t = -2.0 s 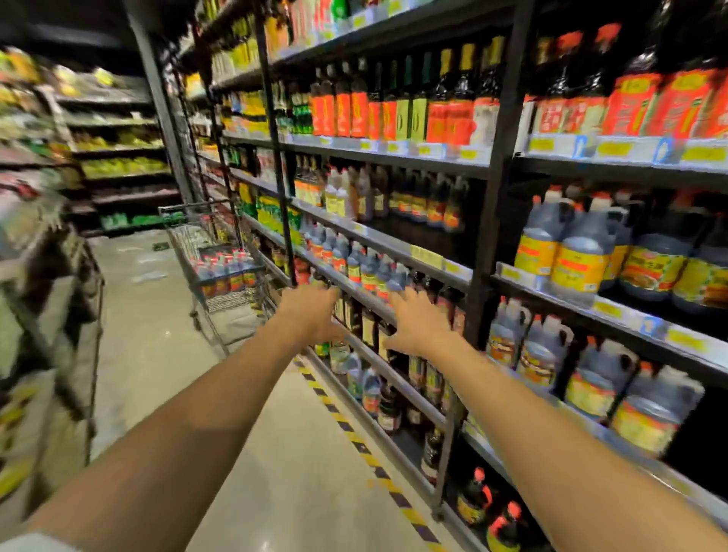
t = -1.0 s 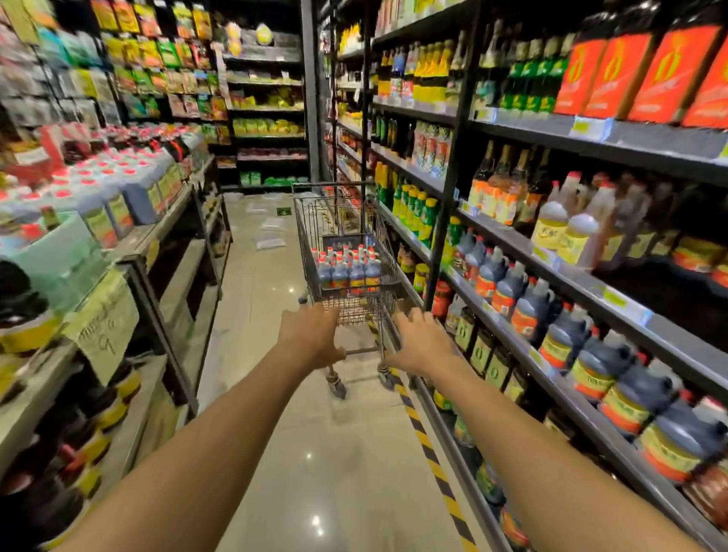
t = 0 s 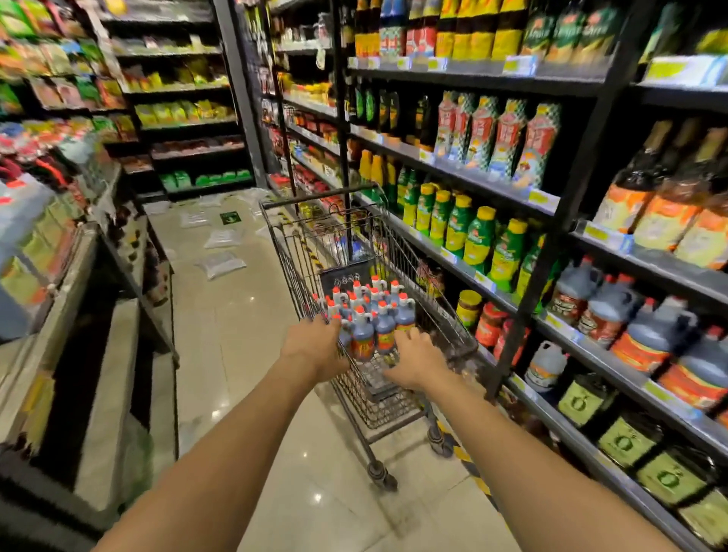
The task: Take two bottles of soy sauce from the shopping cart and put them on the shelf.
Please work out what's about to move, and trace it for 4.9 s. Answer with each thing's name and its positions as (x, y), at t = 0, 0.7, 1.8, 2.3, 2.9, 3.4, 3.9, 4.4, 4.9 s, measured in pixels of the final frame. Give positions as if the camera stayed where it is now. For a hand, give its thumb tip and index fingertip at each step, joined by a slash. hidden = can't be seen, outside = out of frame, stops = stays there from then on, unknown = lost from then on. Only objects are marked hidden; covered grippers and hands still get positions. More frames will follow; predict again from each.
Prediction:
red-capped soy sauce jug: (344, 336) (344, 336) (341, 339) (363, 338) (369, 340) (369, 341) (377, 321) (366, 265) (350, 202)
red-capped soy sauce jug: (363, 336) (363, 336) (360, 335) (389, 352) (392, 351) (392, 354) (403, 344) (396, 278) (380, 224)
left hand: (352, 359)/(336, 325) (327, 282)/(326, 265) (337, 331)/(342, 328) (364, 331)/(359, 330) (373, 346)/(371, 332) (381, 348)/(366, 337) (384, 326)/(376, 316) (372, 265)/(372, 259) (346, 205)/(355, 195)
right hand: (380, 369)/(397, 331) (347, 302)/(364, 290) (359, 318)/(367, 320) (387, 334)/(393, 337) (377, 345)/(397, 330) (381, 343)/(398, 332) (386, 331)/(409, 331) (371, 260)/(398, 260) (348, 208)/(383, 206)

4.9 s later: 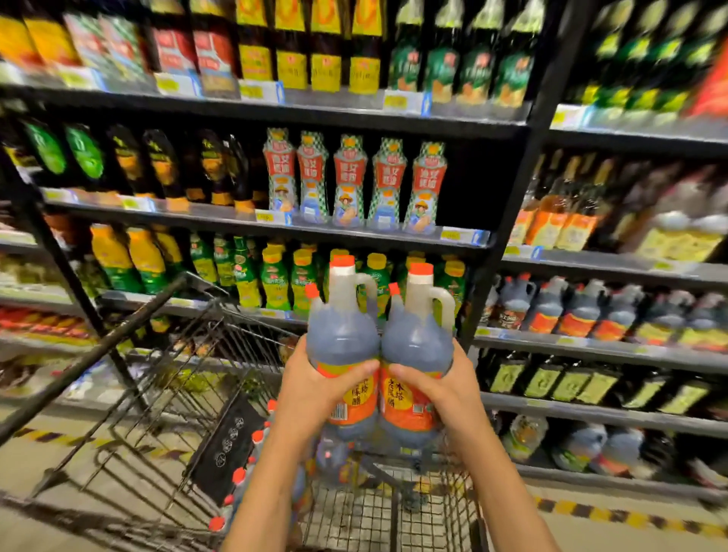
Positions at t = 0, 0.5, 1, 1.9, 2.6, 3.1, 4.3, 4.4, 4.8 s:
red-capped soy sauce jug: (344, 353) (385, 335) (562, 356) outside outside outside outside outside outside
red-capped soy sauce jug: (416, 359) (475, 349) (698, 393) outside outside outside outside outside outside
left hand: (375, 369)/(345, 338) (422, 359)/(381, 309) (631, 391)/(553, 321) outside outside outside outside outside outside
right hand: (388, 372)/(414, 332) (441, 354)/(477, 310) (648, 392)/(678, 347) outside outside outside outside outside outside

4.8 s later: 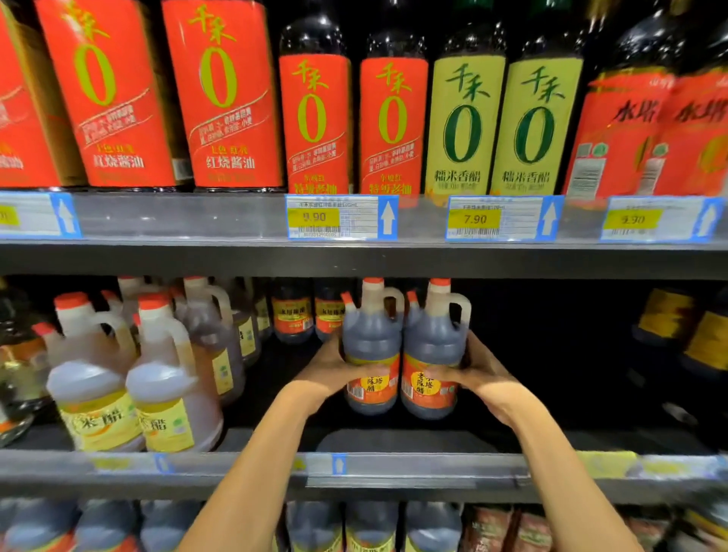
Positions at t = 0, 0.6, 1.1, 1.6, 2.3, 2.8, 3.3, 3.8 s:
red-capped soy sauce jug: (371, 349) (383, 329) (386, 323) (387, 326) (383, 333) stops
red-capped soy sauce jug: (433, 353) (436, 333) (436, 325) (438, 329) (438, 336) stops
left hand: (388, 368)/(369, 332) (399, 342)/(371, 317) (399, 332)/(371, 318) (399, 367)/(375, 326) (352, 418)/(332, 359) outside/(268, 441) outside unknown
right hand: (423, 375)/(434, 331) (430, 358)/(446, 325) (429, 344)/(443, 322) (429, 354)/(447, 321) (420, 432)/(440, 375) outside/(393, 428) outside unknown

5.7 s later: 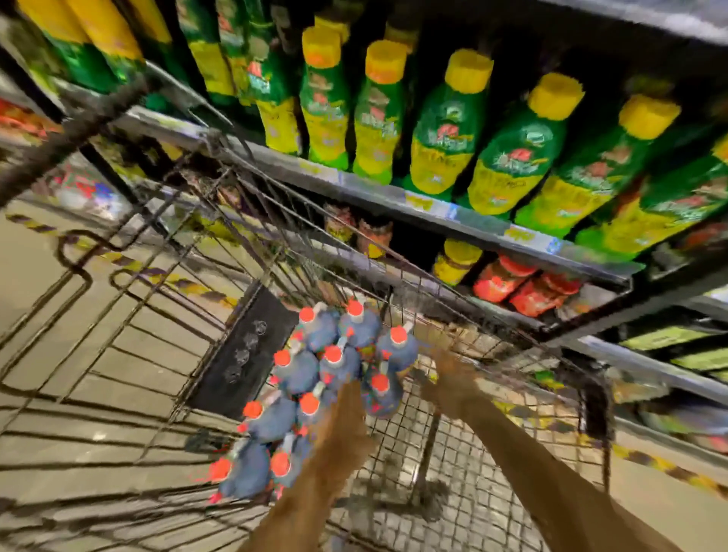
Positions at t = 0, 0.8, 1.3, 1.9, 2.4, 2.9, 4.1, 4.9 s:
red-capped soy sauce jug: (382, 390) (386, 402) (385, 402) (392, 410) (406, 411) (453, 411) hidden hidden
red-capped soy sauce jug: (398, 347) (393, 343) (425, 387) (438, 406) (454, 409) (572, 401) hidden hidden
left hand: (384, 429)/(357, 374) (398, 424)/(370, 377) (399, 421)/(375, 378) (408, 438)/(387, 389) (427, 434)/(402, 394) (434, 409)/(442, 400) unknown
right hand: (419, 383)/(425, 369) (371, 361)/(399, 336) (419, 424)/(430, 369) (449, 396)/(438, 401) (437, 431)/(457, 396) (534, 435)/(565, 381) unknown

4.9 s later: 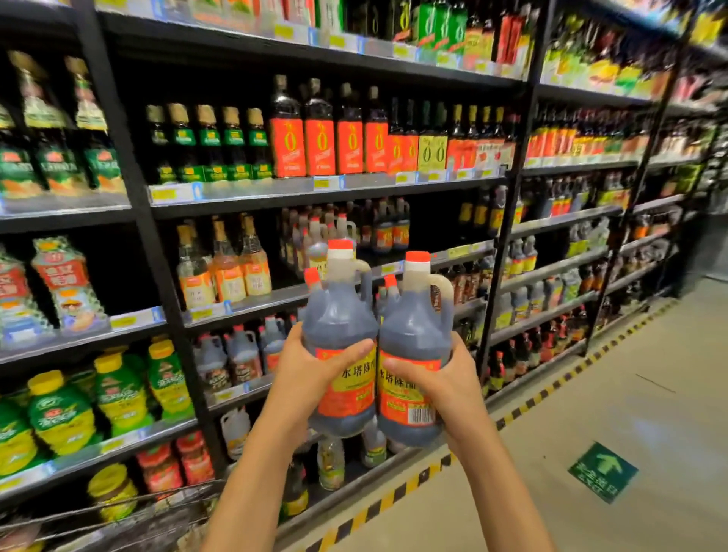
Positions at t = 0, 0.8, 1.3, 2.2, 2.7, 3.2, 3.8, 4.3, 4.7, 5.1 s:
red-capped soy sauce jug: (339, 345) (381, 249) (396, 236) (381, 228) (373, 235) (362, 244) (358, 236) (350, 234) stops
red-capped soy sauce jug: (414, 354) (419, 251) (425, 235) (408, 222) (392, 235) (386, 238) (377, 234) (371, 232) stops
left hand: (371, 347)/(336, 313) (396, 245)/(381, 239) (409, 236)/(390, 231) (395, 237)/(372, 232) (384, 243)/(365, 235) (367, 250)/(351, 239) (370, 242)/(347, 238) (359, 241)/(339, 241) (354, 240)/(333, 239) (353, 239)/(333, 240)
right hand: (384, 366)/(415, 325) (405, 256)/(422, 243) (416, 239)/(421, 232) (402, 237)/(405, 217) (390, 250)/(389, 230) (386, 245)/(382, 233) (375, 244)/(380, 234) (369, 240)/(377, 232) stops

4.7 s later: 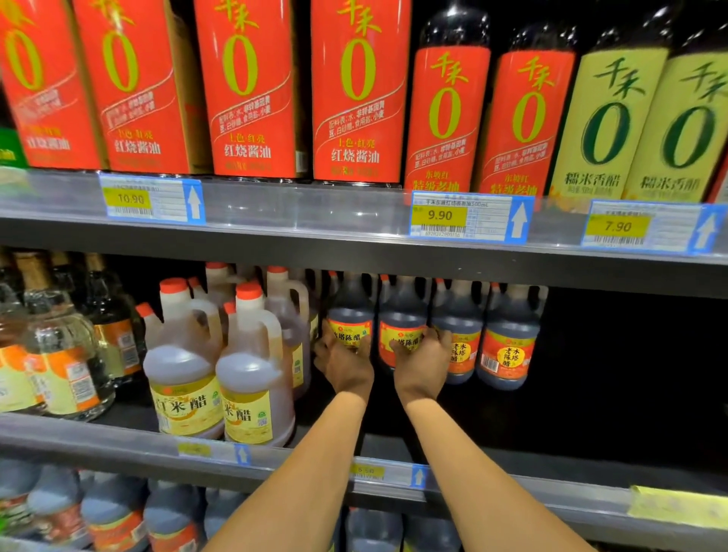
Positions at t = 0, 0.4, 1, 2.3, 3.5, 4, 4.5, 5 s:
left hand: (365, 336)/(322, 321) (365, 334)/(323, 322) (387, 382)/(367, 356) outside unknown
right hand: (395, 340)/(420, 329) (395, 338)/(424, 328) (415, 397)/(436, 355) outside outside outside outside outside

